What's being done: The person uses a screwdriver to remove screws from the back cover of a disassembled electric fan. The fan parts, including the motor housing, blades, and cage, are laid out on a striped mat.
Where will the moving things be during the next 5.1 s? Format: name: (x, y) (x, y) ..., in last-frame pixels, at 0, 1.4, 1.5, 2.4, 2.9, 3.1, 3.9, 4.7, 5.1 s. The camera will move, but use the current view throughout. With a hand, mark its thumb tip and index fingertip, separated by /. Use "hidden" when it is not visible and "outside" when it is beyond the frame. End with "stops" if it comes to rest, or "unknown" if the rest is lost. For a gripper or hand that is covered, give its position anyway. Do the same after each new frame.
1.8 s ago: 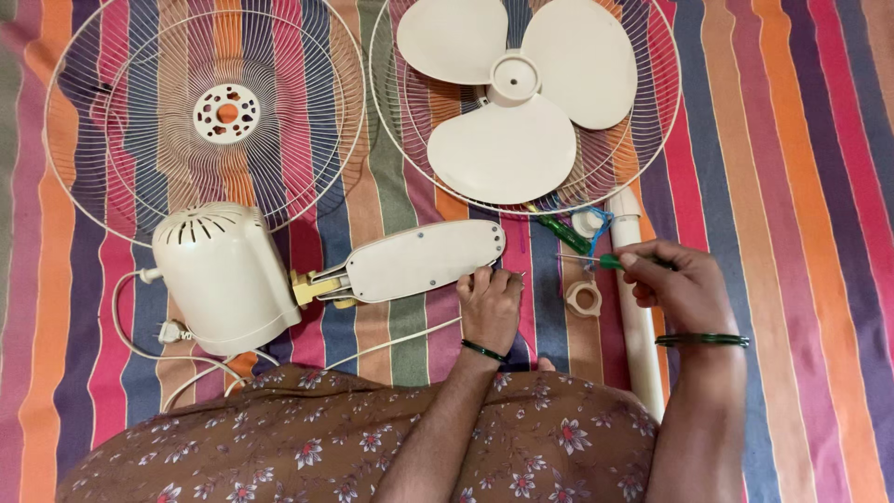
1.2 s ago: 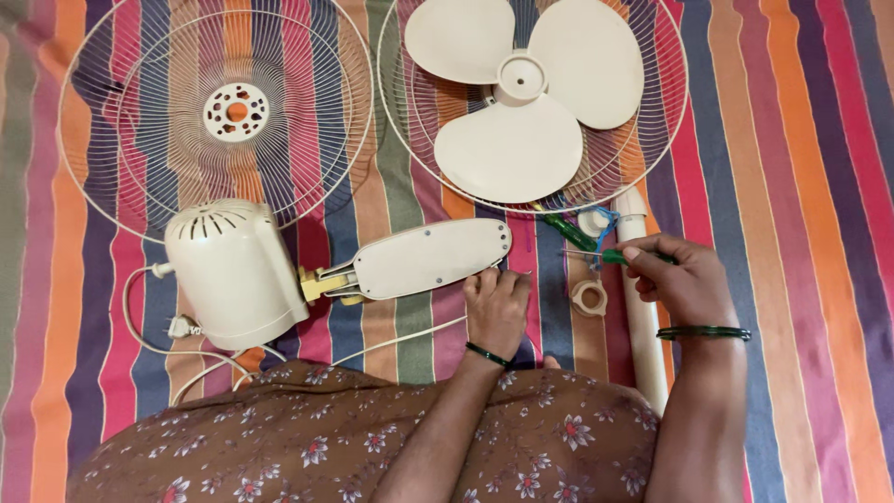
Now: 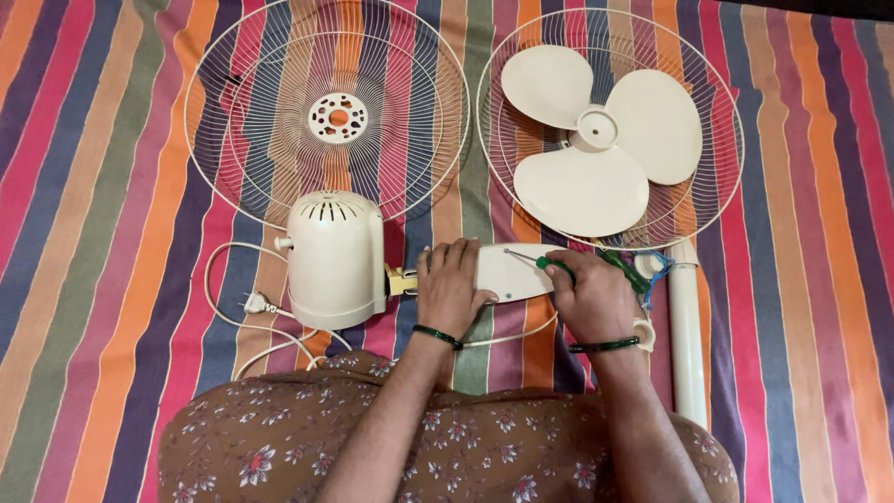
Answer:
left hand: (495, 298)/(473, 238) (495, 307)/(478, 245) (495, 307)/(478, 246) (505, 268)/(505, 242) (505, 249)/(506, 247) (505, 248)/(507, 245) (510, 266)/(502, 249) stops
right hand: (553, 266)/(553, 256) (535, 270)/(532, 258) (537, 270)/(528, 256) (543, 278)/(520, 251) (526, 264)/(531, 235) (532, 254)/(537, 237) (545, 260)/(535, 249) (543, 275)/(525, 263) (543, 275)/(543, 251)

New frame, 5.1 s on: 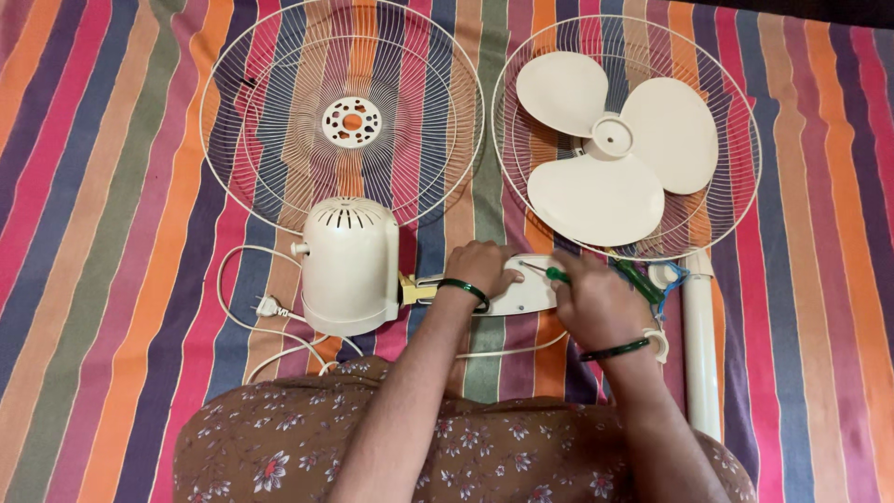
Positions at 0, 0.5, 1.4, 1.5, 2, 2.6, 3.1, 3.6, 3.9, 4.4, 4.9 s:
green-handled screwdriver: (553, 274) (553, 273) (548, 271) (548, 275) (548, 273) (549, 272) (556, 274) (549, 272) (549, 273) (577, 271) (544, 285)
left hand: (523, 279)/(514, 259) (523, 281)/(523, 254) (523, 277)/(525, 255) (525, 278)/(526, 256) (523, 277)/(524, 255) (522, 275)/(522, 253) (524, 275)/(522, 252) (524, 276)/(523, 253) (521, 276)/(521, 251) (515, 299)/(503, 242) (480, 286)/(466, 246)
right hand: (559, 285)/(558, 261) (560, 277)/(554, 266) (557, 282)/(540, 274) (563, 280)/(543, 272) (556, 275)/(548, 271) (557, 278)/(540, 265) (547, 277)/(560, 268) (551, 279)/(544, 268) (558, 282)/(541, 271) (567, 273)/(573, 260) (541, 296)/(541, 272)

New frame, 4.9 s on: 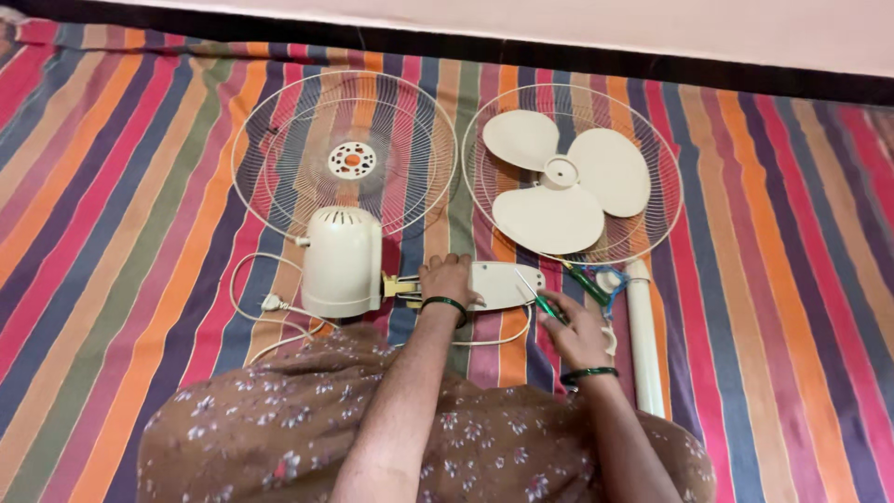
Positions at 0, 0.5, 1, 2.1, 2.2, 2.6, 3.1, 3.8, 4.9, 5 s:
green-handled screwdriver: (542, 303) (560, 297) (552, 319) (547, 315) (543, 311) (542, 309) (546, 322) (541, 313) stops
cream fan motor housing with neck: (387, 272) (408, 273) (411, 265) (413, 258) (412, 261) (416, 247) (416, 241) stops
small metal screw: (485, 267) (485, 267) (485, 267) (519, 270) (517, 271) hidden hidden hidden hidden hidden
left hand: (478, 302)/(465, 262) (500, 327)/(484, 281) (508, 323)/(483, 277) (512, 322)/(496, 266) (511, 323)/(493, 266) (524, 302)/(535, 276) (516, 288)/(522, 290) (517, 289)/(523, 287) stops
right hand: (538, 314)/(539, 290) (555, 296)/(556, 281) (562, 327)/(553, 309) (557, 328)/(548, 305) (555, 331)/(544, 306) (547, 332)/(534, 308) (561, 323)/(550, 308) (543, 337)/(529, 311) (550, 336)/(536, 321) (547, 333)/(538, 313)

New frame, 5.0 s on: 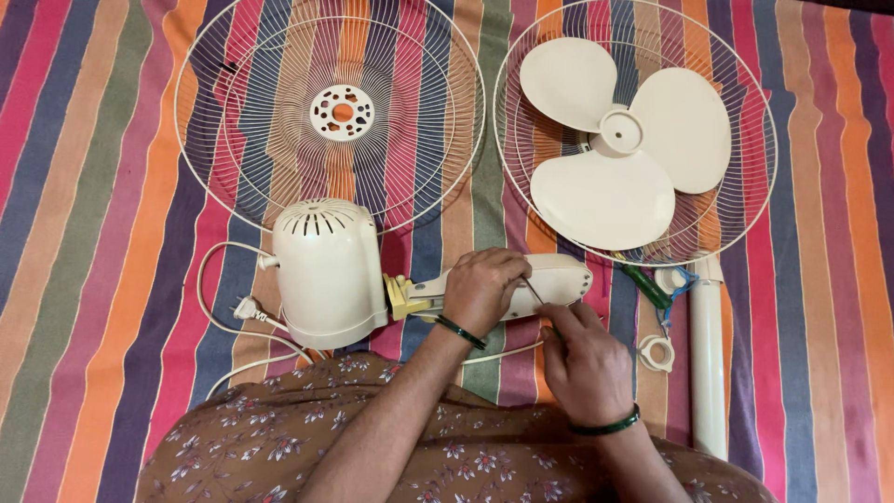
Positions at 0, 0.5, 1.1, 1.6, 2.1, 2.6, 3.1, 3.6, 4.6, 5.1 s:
green-handled screwdriver: (548, 309) (552, 301) (552, 298) (548, 303) (553, 303) (548, 304) (552, 300) (554, 305) (548, 318) (489, 372)
right hand: (551, 334)/(541, 313) (563, 326)/(554, 306) (561, 322)/(544, 302) (544, 328)/(543, 293) (563, 317)/(562, 299) (557, 329)/(554, 297) (570, 329)/(550, 307) (566, 317)/(555, 296) (569, 316)/(552, 278) (526, 344)/(514, 332)

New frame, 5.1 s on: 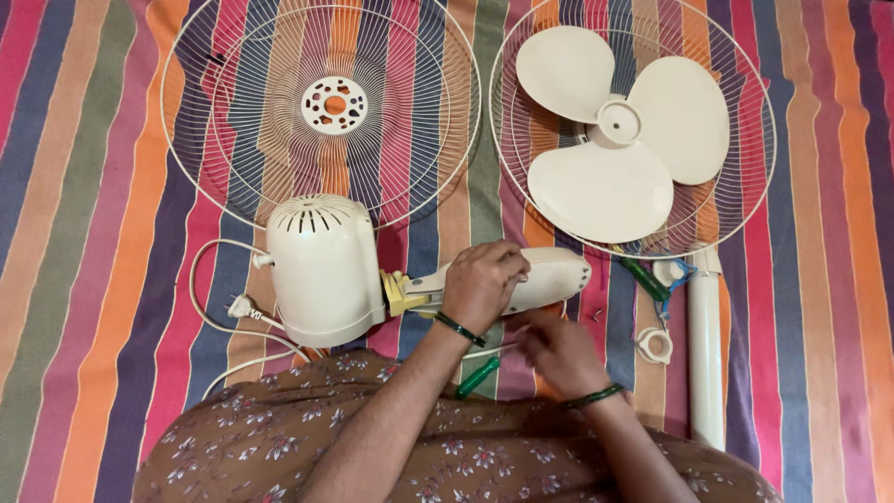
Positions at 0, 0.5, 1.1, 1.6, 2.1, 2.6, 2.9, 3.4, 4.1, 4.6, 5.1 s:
green-handled screwdriver: (487, 369) (473, 377) (479, 342) (585, 304) (592, 287) (595, 281) (597, 280) (594, 280) (585, 280) (651, 267) (700, 279)
left hand: (522, 276)/(521, 273) (513, 283)/(530, 252) (512, 282)/(527, 254) (515, 278)/(526, 270) (520, 275)/(522, 269) (527, 268)/(518, 261) (531, 268)/(518, 262) (516, 274)/(524, 263) (525, 267)/(508, 264) (564, 313)/(580, 301) (601, 311)/(600, 303)
right hand: (524, 340)/(513, 328) (482, 392)/(466, 373) (482, 378)/(477, 359) (625, 307)/(616, 293) (638, 297)/(630, 286) (639, 293)/(631, 283) (640, 291)/(634, 281) (637, 290)/(630, 279) (627, 293)/(619, 283) (696, 286)/(690, 271) (746, 283)/(736, 273)

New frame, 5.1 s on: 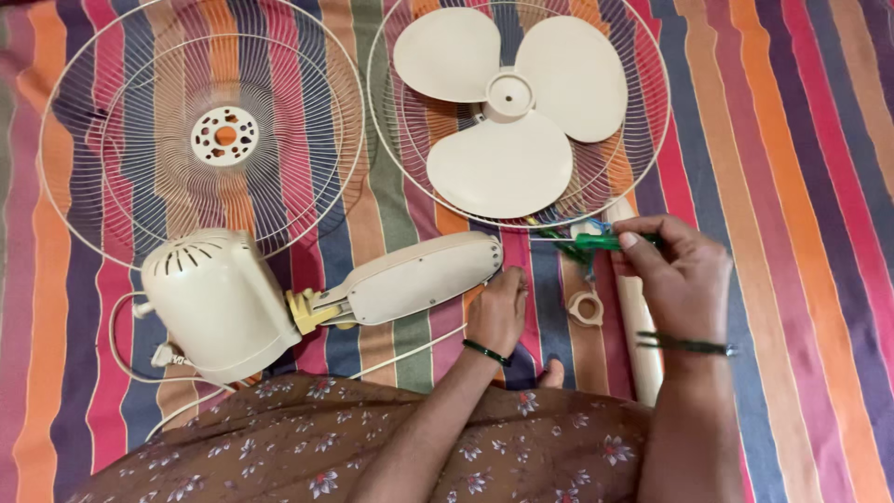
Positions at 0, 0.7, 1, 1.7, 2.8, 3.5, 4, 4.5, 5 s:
green-handled screwdriver: (584, 242) (604, 253) (600, 250) (509, 311) (475, 321) (472, 322) (471, 322) (463, 324) (454, 319)
left hand: (524, 289)/(522, 281) (507, 300)/(518, 269) (515, 295)/(529, 279) (467, 294)/(477, 297) (427, 311)/(417, 260) (428, 311)/(417, 259) (430, 310)/(418, 259) (410, 300)/(416, 259) (441, 318)/(452, 314)
right hand: (628, 237)/(620, 228) (644, 241)/(635, 237) (640, 238)/(629, 233) (533, 297)/(525, 296) (481, 335)/(482, 324) (479, 334)/(481, 323) (477, 333)/(479, 321) (473, 346)/(461, 315) (466, 347)/(453, 319)

